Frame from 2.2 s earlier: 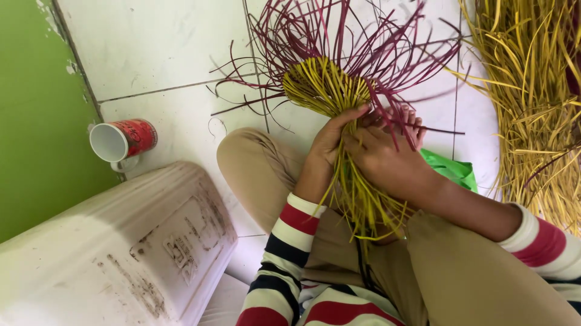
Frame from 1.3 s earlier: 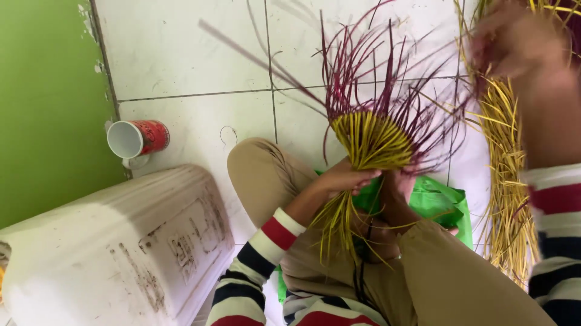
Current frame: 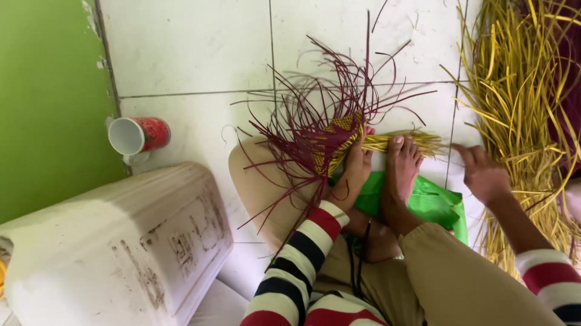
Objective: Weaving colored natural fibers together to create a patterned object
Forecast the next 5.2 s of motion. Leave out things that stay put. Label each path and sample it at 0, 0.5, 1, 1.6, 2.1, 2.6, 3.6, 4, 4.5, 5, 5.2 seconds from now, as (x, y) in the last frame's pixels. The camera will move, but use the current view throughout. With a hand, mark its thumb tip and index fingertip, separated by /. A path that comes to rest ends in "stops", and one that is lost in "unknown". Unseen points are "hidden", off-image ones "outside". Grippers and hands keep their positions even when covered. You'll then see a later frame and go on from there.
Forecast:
yellow and maroon woven fiber piece: (336, 140) (329, 142) (356, 139) (363, 144) (356, 146) (366, 141) (373, 133) (370, 134) (364, 141) (366, 137) (368, 136)
left hand: (365, 131)/(366, 128) (406, 210)/(403, 194) (360, 137)/(351, 137) (353, 137)/(347, 134) (323, 135)/(313, 134) (375, 149)/(351, 129) (367, 143)/(359, 122) (364, 140)/(356, 118) (336, 137)/(331, 138) (346, 156)/(342, 152) (348, 155)/(348, 152)
right hand: (478, 163)/(455, 144) (392, 141)/(399, 136) (375, 155)/(375, 119) (394, 134)/(390, 125) (369, 143)/(365, 138) (400, 132)/(393, 127) (418, 133)/(421, 126) (434, 142)/(432, 127) (370, 151)/(366, 147) (368, 156)/(364, 151) (360, 156)/(360, 155)

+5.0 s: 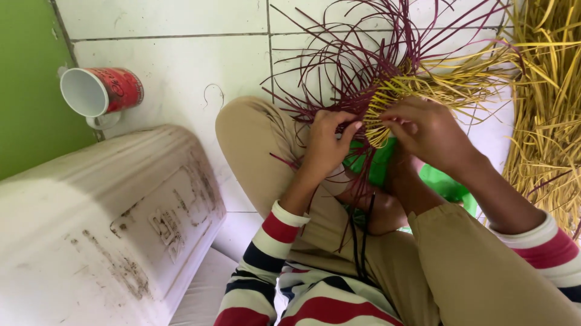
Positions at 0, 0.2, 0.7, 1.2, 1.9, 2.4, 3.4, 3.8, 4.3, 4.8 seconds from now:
yellow and maroon woven fiber piece: (381, 98) (383, 95) (387, 100) (392, 99) (391, 95) (384, 97) (391, 94) (387, 91) (396, 93) (394, 87)
left hand: (359, 122)/(354, 117) (362, 121)/(362, 117) (365, 117)/(367, 115) (367, 105)/(372, 101) (365, 116)/(359, 105) (370, 116)/(366, 106) (370, 121)/(371, 109) (377, 111)/(370, 99) (371, 102)/(374, 103) (384, 100)/(381, 89)
right hand: (388, 123)/(384, 117) (378, 123)/(378, 121) (405, 106)/(418, 58) (443, 89)/(453, 74) (442, 84)/(461, 46) (399, 100)/(413, 83) (418, 105)/(419, 104) (392, 99)/(392, 100) (435, 73)/(425, 55) (393, 96)/(406, 95)

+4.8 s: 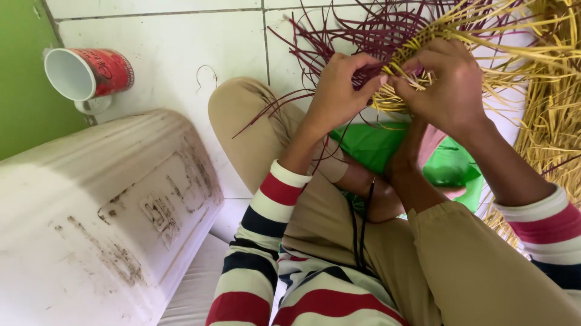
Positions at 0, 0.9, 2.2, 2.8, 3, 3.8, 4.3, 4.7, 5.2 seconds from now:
yellow and maroon woven fiber piece: (395, 65) (394, 68) (402, 71) (399, 72) (396, 75) (387, 72) (386, 83) stops
left hand: (384, 79)/(382, 67) (380, 74)/(383, 70) (382, 80)/(382, 73) (389, 93)/(389, 75) (380, 99)/(382, 84) (372, 90)/(371, 78) (372, 106)/(362, 104) (371, 82)/(362, 76) (371, 84)/(371, 78)
right hand: (394, 75)/(408, 73) (398, 74)/(408, 79) (432, 83)/outside (429, 82)/(449, 2) (472, 73)/outside (418, 95)/(429, 78) (395, 122)/(395, 117) (380, 65)/(381, 69) (384, 91)/(380, 77)

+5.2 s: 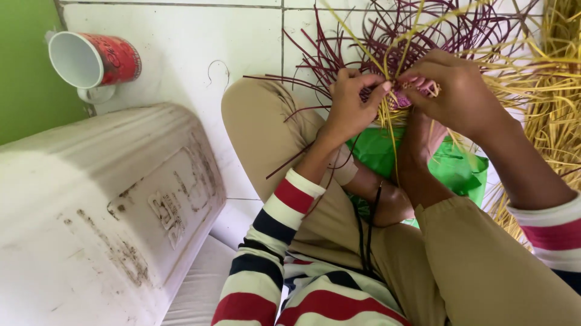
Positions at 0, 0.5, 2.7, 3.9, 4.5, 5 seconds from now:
right hand: (404, 95)/(402, 81) (411, 69)/(398, 61) (425, 48)/(433, 45) (411, 75)/(401, 73) (427, 107)/(435, 88) (420, 94)/(413, 85)

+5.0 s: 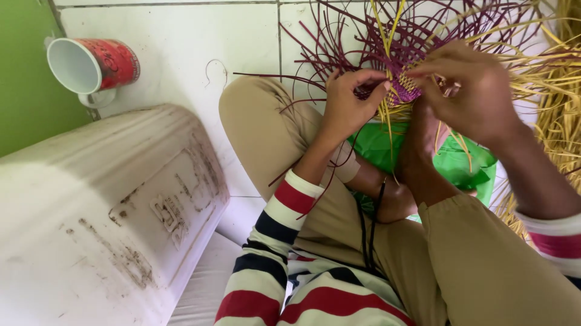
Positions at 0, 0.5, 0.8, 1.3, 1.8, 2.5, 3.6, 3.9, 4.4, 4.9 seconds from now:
right hand: (423, 87)/(416, 78) (422, 64)/(411, 60) (435, 54)/(424, 52) (415, 69)/(421, 64) (409, 51)/(411, 47) (405, 68)/(390, 68) (396, 102)/(396, 97) (541, 106)/(544, 94) (404, 54)/(407, 52) (408, 47)/(415, 44)

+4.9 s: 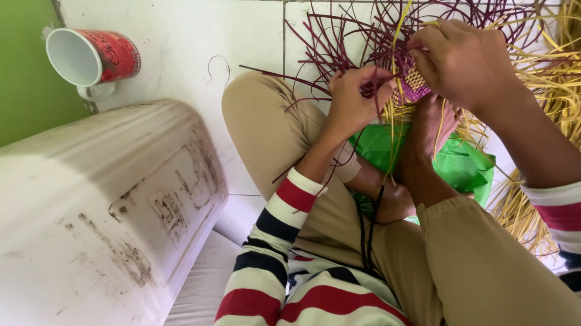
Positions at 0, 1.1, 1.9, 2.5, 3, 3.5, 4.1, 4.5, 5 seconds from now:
yellow and maroon woven fiber piece: (409, 80) (410, 79) (412, 82) (415, 80) (419, 80) (415, 81) (413, 81) (405, 86) (396, 90)
left hand: (392, 85)/(392, 81) (404, 91)/(389, 81) (401, 90)/(394, 83) (404, 96)/(397, 83) (410, 97)/(394, 85) (406, 98)/(390, 85) (357, 52)/(346, 65) (394, 98)/(392, 85) (394, 95)/(395, 90)
right hand: (413, 47)/(419, 45) (415, 48)/(421, 41) (426, 66)/(429, 60) (429, 41)/(429, 33) (445, 69)/(449, 60) (432, 97)/(437, 87) (428, 98)/(440, 81) (422, 94)/(417, 90) (399, 83)/(400, 77)

